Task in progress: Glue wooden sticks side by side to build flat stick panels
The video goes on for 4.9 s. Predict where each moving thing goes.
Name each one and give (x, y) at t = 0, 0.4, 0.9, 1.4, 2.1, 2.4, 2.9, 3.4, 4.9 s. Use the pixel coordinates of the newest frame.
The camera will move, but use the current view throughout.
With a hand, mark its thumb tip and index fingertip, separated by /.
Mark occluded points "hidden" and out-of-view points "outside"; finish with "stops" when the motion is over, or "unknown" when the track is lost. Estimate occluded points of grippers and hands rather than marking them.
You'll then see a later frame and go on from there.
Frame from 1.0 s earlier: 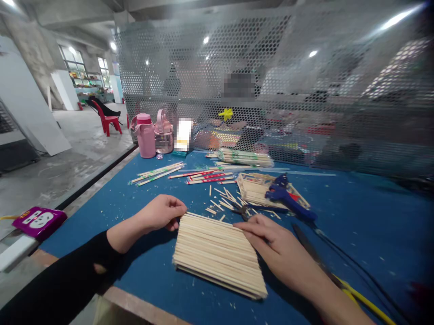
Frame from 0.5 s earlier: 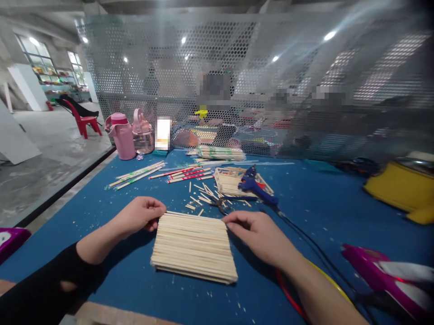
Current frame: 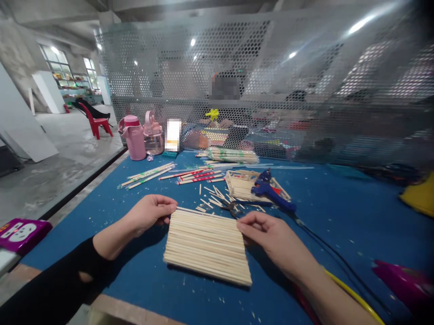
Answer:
wooden stick panel: (207, 246) (214, 226) (216, 227) (215, 226) (214, 250) (213, 252) (211, 252) (212, 253) (214, 255)
single wooden stick: (207, 214) (215, 209) (217, 213) (218, 211) (212, 217) (210, 219) stops
left hand: (181, 207)/(178, 209) (180, 204)/(180, 200) (184, 209)/(182, 203) (185, 207)/(184, 204) (178, 213)/(180, 208) (181, 214)/(181, 211) (183, 216)/(181, 213) (182, 216)/(181, 213) (208, 215)/(206, 220)
right hand: (234, 222)/(238, 227) (253, 213)/(254, 215) (253, 216)/(261, 216) (253, 215)/(263, 214) (240, 226)/(243, 221) (238, 227)/(241, 222) (243, 225)/(239, 222) (243, 228)/(241, 235) (240, 237)/(219, 231)

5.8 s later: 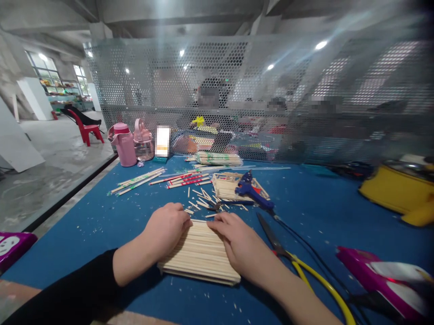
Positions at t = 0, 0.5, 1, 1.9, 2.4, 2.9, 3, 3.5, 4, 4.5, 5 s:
wooden stick panel: (199, 253) (199, 253) (199, 253) (199, 249) (196, 239) (196, 240) (197, 240) (196, 241) (197, 240) stops
blue hot glue gun: (253, 192) (253, 192) (247, 187) (275, 176) (294, 210) (294, 217) (294, 217) (298, 209) (258, 185) (200, 190) (202, 191)
single wooden stick: (198, 221) (207, 222) (207, 217) (170, 201) (160, 191) (161, 191) (162, 192) (165, 195) (169, 216) (180, 222) (179, 221)
left hand: (188, 219)/(187, 227) (188, 219)/(188, 227) (186, 214)/(187, 223) (176, 218)/(175, 215) (171, 212)/(170, 200) (172, 212)/(170, 201) (172, 212)/(170, 201) (170, 213)/(170, 200) (163, 225)/(161, 225) (163, 227)/(173, 233) (163, 226)/(172, 232)
right hand: (224, 233)/(204, 228) (246, 196)/(233, 181) (252, 195)/(251, 187) (265, 179)/(264, 181) (303, 216)/(292, 224) (299, 223)/(294, 228) (299, 225)/(289, 230) (303, 214)/(311, 233) (256, 188)/(259, 209) (196, 194)/(198, 204) (196, 196)/(192, 199)

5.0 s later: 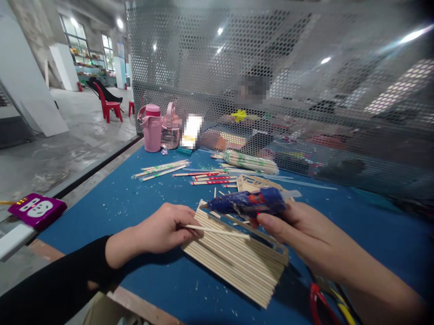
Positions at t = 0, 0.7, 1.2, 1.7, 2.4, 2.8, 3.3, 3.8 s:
wooden stick panel: (235, 255) (234, 254) (234, 267) (229, 268) (232, 274) stops
blue hot glue gun: (250, 203) (263, 194) (281, 203) (275, 208) (282, 212) stops
single wooden stick: (217, 231) (216, 229) (200, 210) (215, 219) (246, 231) (240, 235) (232, 239) (234, 237)
left hand: (198, 232)/(206, 241) (197, 231)/(205, 240) (208, 242)/(202, 241) (202, 220)/(195, 241) (205, 234)/(195, 229) (200, 204)/(197, 200) (188, 213)/(199, 215) (187, 221)/(205, 224)
right hand: (254, 213)/(238, 212) (268, 204)/(263, 217) (289, 208)/(285, 198) (290, 205)/(282, 196) (301, 251)/(283, 247) (288, 256)/(277, 261) (274, 257)/(265, 262) (272, 257)/(263, 260)

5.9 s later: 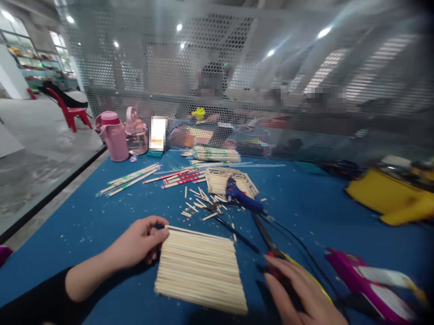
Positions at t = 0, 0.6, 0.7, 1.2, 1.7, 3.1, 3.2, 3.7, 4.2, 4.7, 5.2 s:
wooden stick panel: (200, 269) (198, 269) (198, 271) (210, 248) (204, 255) (195, 250) stops
single wooden stick: (200, 234) (200, 234) (200, 234) (212, 239) (200, 225) (191, 229) stops
pair of wooden chopsticks: hidden hidden hidden hidden hidden hidden hidden (144, 163) (175, 192) (200, 164) (247, 185)
left hand: (173, 230)/(170, 229) (177, 227)/(170, 230) (176, 226)/(170, 229) (168, 239)/(169, 207) (175, 239)/(168, 211) (161, 221)/(169, 220) (161, 220)/(168, 219) (157, 206)/(162, 199) (151, 163)/(162, 165) (222, 177)/(229, 191) (215, 189)/(213, 195)
right hand: (268, 276)/(262, 259) (234, 267)/(231, 244) (233, 268)/(230, 243) (242, 262)/(253, 232) (236, 245)/(240, 216) (207, 179)/(207, 173) (207, 179)/(206, 173) (164, 196)/(159, 194) (201, 213)/(191, 201) (218, 199)/(210, 211) (236, 194)/(235, 182)

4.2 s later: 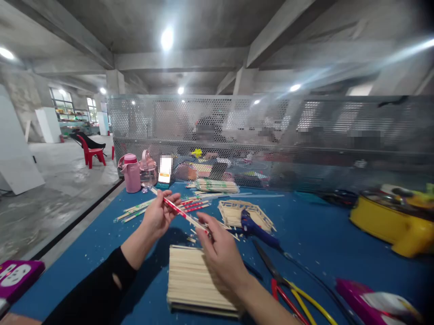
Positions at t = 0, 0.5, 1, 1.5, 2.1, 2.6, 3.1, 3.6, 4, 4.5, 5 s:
pair of wooden chopsticks: (180, 211) (200, 194) (238, 212) (259, 220) (225, 235) (208, 239) (229, 260) (225, 237) (231, 247) (249, 274) (249, 274)
pair of wooden chopsticks: hidden hidden hidden (190, 210) (190, 212) (202, 195) (168, 210) (168, 218) (176, 220) (181, 216) (196, 203)
red plastic chopstick wrappers: hidden hidden hidden (153, 196) (182, 222) (197, 222) (166, 197) (160, 203) (162, 203) (188, 213) (196, 221)
left hand: (161, 191)/(170, 193) (212, 199)/(220, 212) (211, 213)/(211, 218) (154, 203)/(153, 217) (178, 216)/(175, 211) (205, 224)/(203, 226) (168, 196)/(171, 199) (166, 203)/(171, 205) (173, 202)/(178, 209) (186, 209)/(191, 212) (188, 220)/(191, 229)
right hand: (200, 229)/(192, 220) (212, 218)/(208, 230) (225, 214)/(226, 207) (266, 205)/(251, 215) (217, 225)/(216, 232) (200, 231)/(199, 236) (198, 246)/(199, 248) (230, 237)/(224, 234) (219, 225)/(214, 231) (197, 237)/(194, 255) (210, 231)/(206, 224)

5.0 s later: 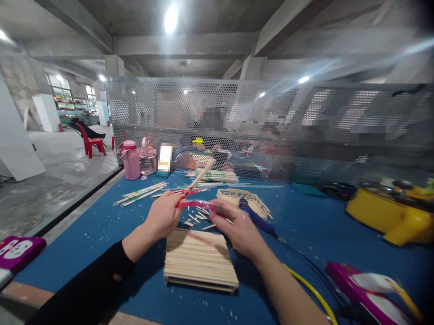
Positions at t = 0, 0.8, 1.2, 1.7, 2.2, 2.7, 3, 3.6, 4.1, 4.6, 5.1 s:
pair of wooden chopsticks: (197, 181) (226, 214) (238, 232) (238, 232) (238, 232) (238, 232) (238, 232) (238, 232) (238, 232) (238, 232) hidden
pair of wooden chopsticks: hidden (179, 194) (178, 195) (172, 185) (176, 196) (190, 180) (226, 206) (247, 201) (234, 207) (224, 220) (208, 216)
red plastic chopstick wrappers: (195, 204) (170, 197) (169, 201) (177, 178) (159, 169) (208, 220) (219, 230) (199, 215) (183, 185) (178, 191) (182, 185)
chopsticks in red wrapper: hidden hidden hidden hidden hidden (191, 194) (191, 194) (191, 194) (191, 194) (183, 194) (191, 183)
left hand: (187, 203)/(189, 212) (163, 196)/(162, 192) (161, 201)/(159, 196) (185, 196)/(185, 200) (175, 179)/(176, 182) (197, 196)/(200, 200) (197, 218)/(202, 224) (180, 206)/(182, 209) (177, 195)/(175, 191) (176, 202)/(175, 200) (200, 200)/(194, 206)
right hand: (209, 213)/(205, 207) (241, 201)/(239, 208) (242, 231)/(246, 235) (208, 210)/(207, 217) (199, 215)/(205, 236) (193, 225)/(187, 229) (221, 204)/(210, 201) (262, 190)/(245, 196) (239, 199)/(241, 203) (238, 216)/(241, 221) (216, 207)/(217, 217)

